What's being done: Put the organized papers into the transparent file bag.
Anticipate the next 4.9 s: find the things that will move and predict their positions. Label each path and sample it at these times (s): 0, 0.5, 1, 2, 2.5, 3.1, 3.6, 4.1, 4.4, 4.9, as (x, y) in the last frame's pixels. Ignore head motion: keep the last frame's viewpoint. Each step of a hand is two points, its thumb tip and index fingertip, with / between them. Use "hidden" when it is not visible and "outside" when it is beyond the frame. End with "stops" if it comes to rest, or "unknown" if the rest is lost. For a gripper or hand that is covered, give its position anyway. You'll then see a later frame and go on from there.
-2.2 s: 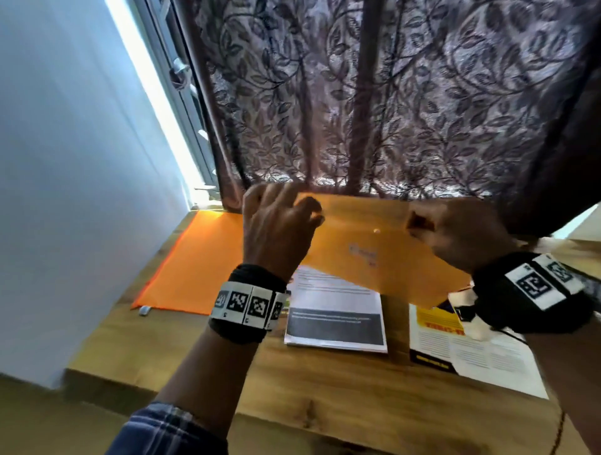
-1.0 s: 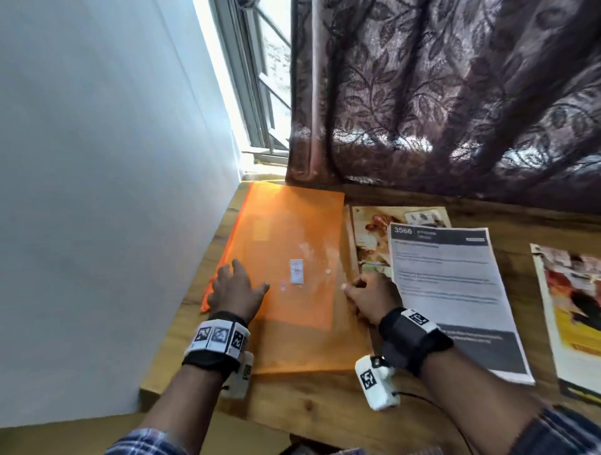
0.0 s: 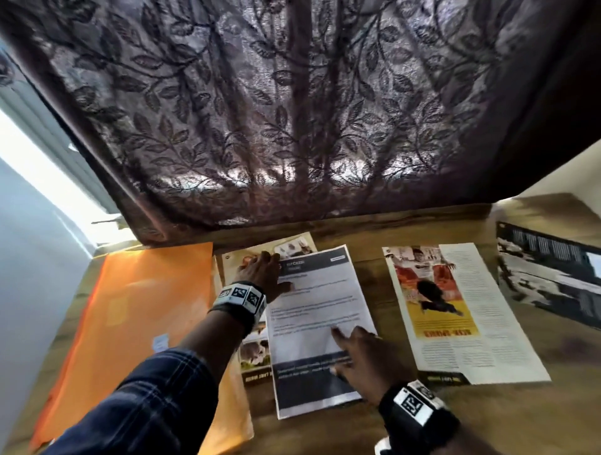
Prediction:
translucent orange file bag: (160, 338) (160, 338) (160, 338) (160, 338) (160, 338) (160, 338) (153, 366) (144, 375) (140, 379) (137, 380)
stack of printed white papers: (319, 321) (315, 324) (326, 324) (309, 262) (308, 259) (298, 292) (290, 317) (272, 353) (262, 352) (255, 329)
left hand: (294, 284)/(277, 257) (288, 271)/(272, 251) (314, 322)/(312, 273) (270, 289)/(273, 276) (279, 291)/(281, 279) (214, 348)/(197, 321) (200, 359)/(199, 345) (179, 368)/(171, 345) (185, 365)/(182, 336) (171, 368)/(169, 336)
right hand: (329, 360)/(331, 318) (330, 362)/(333, 318) (333, 361)/(331, 319) (343, 276)/(343, 260) (333, 281)/(331, 277) (321, 305)/(321, 310) (316, 323)/(311, 318) (293, 343)/(289, 328) (279, 341)/(277, 326) (278, 316)/(269, 309)

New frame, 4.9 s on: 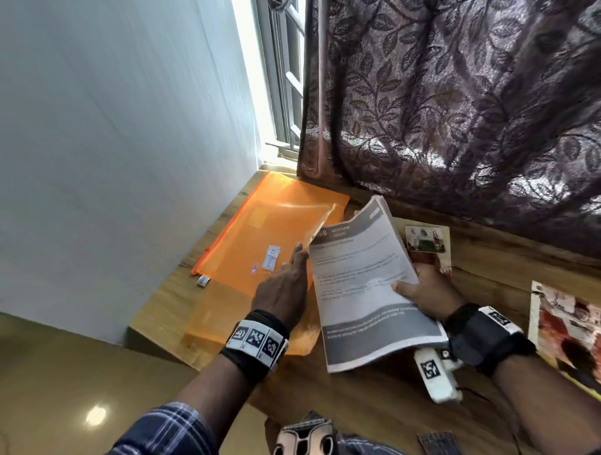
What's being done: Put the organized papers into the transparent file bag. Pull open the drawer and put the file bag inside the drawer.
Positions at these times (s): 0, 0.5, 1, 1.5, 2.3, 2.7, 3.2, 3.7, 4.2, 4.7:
translucent orange file bag: (263, 270) (272, 279) (272, 280) (275, 281) (285, 279) (285, 278) (282, 284) (282, 284) (285, 288) (285, 288)
stack of printed white papers: (364, 283) (362, 277) (358, 278) (331, 281) (289, 273) (284, 275) (282, 281) stops
left hand: (296, 273)/(303, 250) (310, 295)/(325, 272) (314, 322)/(314, 270) (316, 297)/(315, 293) (321, 297)/(318, 275) (323, 299)/(323, 266) (320, 317)/(317, 286) (296, 331)/(306, 315) (267, 397)/(272, 366) (222, 428)/(225, 407)
right hand: (391, 284)/(386, 273) (390, 281)/(384, 271) (384, 283)/(381, 275) (361, 292)/(356, 293) (318, 280)/(317, 285) (321, 287)/(318, 299) (338, 304)/(331, 294) (326, 311)/(338, 298) (289, 392)/(307, 362) (259, 454)/outside

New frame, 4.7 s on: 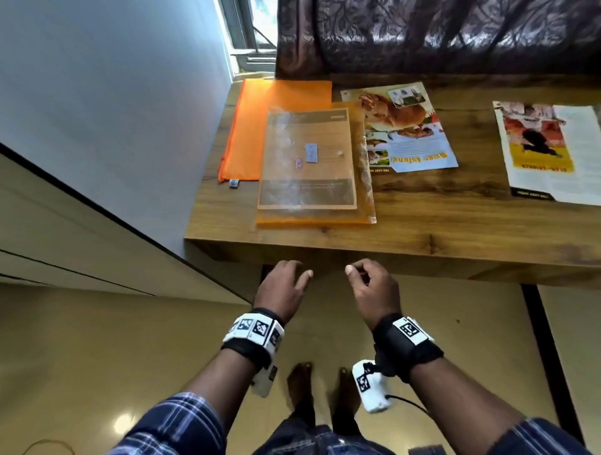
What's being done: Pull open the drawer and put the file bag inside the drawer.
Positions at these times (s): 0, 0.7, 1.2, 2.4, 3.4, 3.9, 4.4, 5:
translucent orange file bag: (313, 161) (313, 161) (313, 161) (313, 161) (312, 163) (296, 179) (297, 204) (313, 254)
stack of printed white papers: (308, 158) (308, 158) (308, 158) (308, 158) (308, 159) (295, 175) (294, 199) (313, 247)
wooden desk drawer: (343, 260) (319, 256) (346, 279) (339, 312) stops
left hand: (310, 269)/(301, 263) (232, 253)/(263, 247) (226, 292)/(258, 293) (279, 316)/(295, 323) (273, 211)/(257, 205) (255, 223)/(245, 219) (283, 262)/(269, 243) (252, 294)/(246, 287)
right hand: (348, 268)/(348, 274) (392, 259)/(365, 256) (400, 304)/(368, 299) (393, 330)/(381, 334) (357, 202)/(358, 207) (320, 237)/(320, 230) (342, 212)/(336, 221) (399, 248)/(405, 240)

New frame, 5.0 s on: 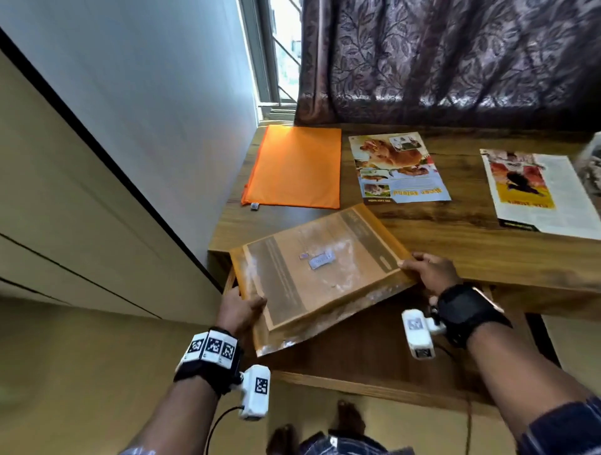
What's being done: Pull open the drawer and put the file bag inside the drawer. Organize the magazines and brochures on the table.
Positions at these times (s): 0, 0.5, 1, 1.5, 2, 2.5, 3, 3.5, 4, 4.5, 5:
translucent orange file bag: (321, 270) (337, 336) (356, 322) (350, 306) (350, 306) hidden hidden hidden hidden hidden hidden
stack of printed white papers: (321, 264) (339, 329) (357, 317) (351, 300) (351, 300) hidden hidden hidden hidden hidden hidden
wooden desk drawer: (362, 342) (362, 342) (362, 342) (362, 342) (354, 323) (358, 284) (361, 277) hidden hidden hidden hidden
left hand: (265, 301)/(260, 295) (256, 338)/(261, 327) (284, 339)/(283, 297) (309, 360)/(318, 332) (338, 366)/(360, 346) (339, 287)/(355, 243) (349, 272)/(362, 231) (394, 222)/(394, 200) (407, 198)/(386, 173) (394, 195)/(369, 180) (390, 174)/(367, 176)
right hand: (398, 264)/(404, 258) (423, 393)/(426, 387) (437, 364)/(435, 365) (416, 365)/(418, 353) (391, 376)/(382, 344) (391, 294)/(375, 252) (376, 281)/(369, 241) (416, 210)/(414, 212) (429, 194)/(426, 180) (428, 193)/(427, 175) (425, 205)/(423, 174)

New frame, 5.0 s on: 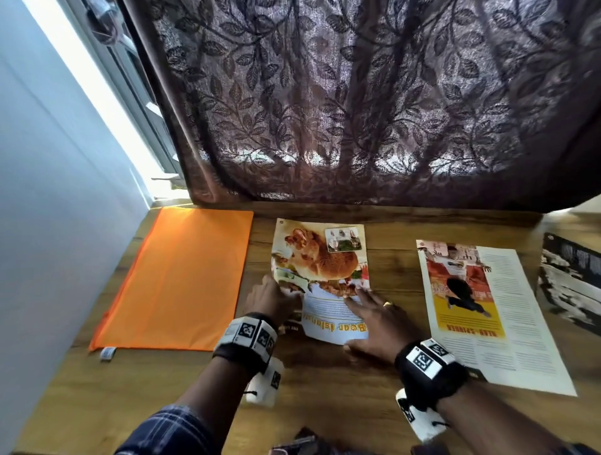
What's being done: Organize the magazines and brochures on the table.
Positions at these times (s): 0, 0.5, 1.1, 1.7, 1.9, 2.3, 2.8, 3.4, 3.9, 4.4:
Bear Island magazine page: (321, 277) (320, 284) (335, 306) (340, 290) (342, 275) (343, 292) (339, 300) (350, 300) stops
left hand: (301, 292)/(276, 288) (278, 285)/(280, 266) (308, 254)/(319, 252) (289, 253)/(269, 243) (284, 260)/(267, 245) (291, 283)/(294, 264) (285, 281)/(285, 271) (352, 288)/(343, 270) (456, 336)/(444, 309) (461, 337)/(446, 313)
right hand: (342, 343)/(344, 290) (362, 322)/(360, 301) (335, 257)/(330, 242) (378, 258)/(380, 259) (391, 263)/(392, 263) (392, 271)/(389, 278) (385, 288)/(386, 290) (432, 297)/(431, 299) (535, 322)/(541, 316) (538, 314)/(544, 306)

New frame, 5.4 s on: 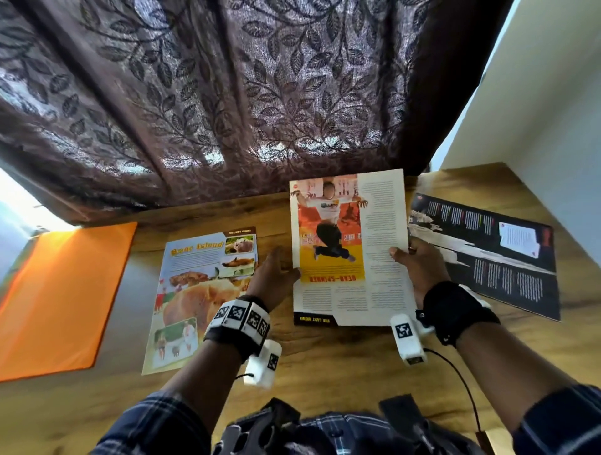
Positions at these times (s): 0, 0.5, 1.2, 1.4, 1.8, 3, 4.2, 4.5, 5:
Head-Spinner magazine page: (349, 249) (339, 253) (330, 261) (340, 252) (330, 245) (204, 300) (269, 227) (296, 243) (305, 261)
left hand: (301, 270)/(290, 249) (290, 270)/(290, 252) (283, 217)/(270, 205) (259, 218)/(254, 224) (280, 249)/(280, 241) (166, 299)/(155, 291) (226, 241)/(227, 216) (248, 259)/(253, 240) (261, 262)/(264, 251)
right hand: (389, 252)/(385, 243) (381, 254)/(383, 243) (347, 214)/(337, 208) (369, 206)/(366, 204) (380, 217)/(375, 213) (250, 285)/(246, 275) (323, 230)/(325, 218) (337, 248)/(337, 230) (353, 260)/(351, 252)

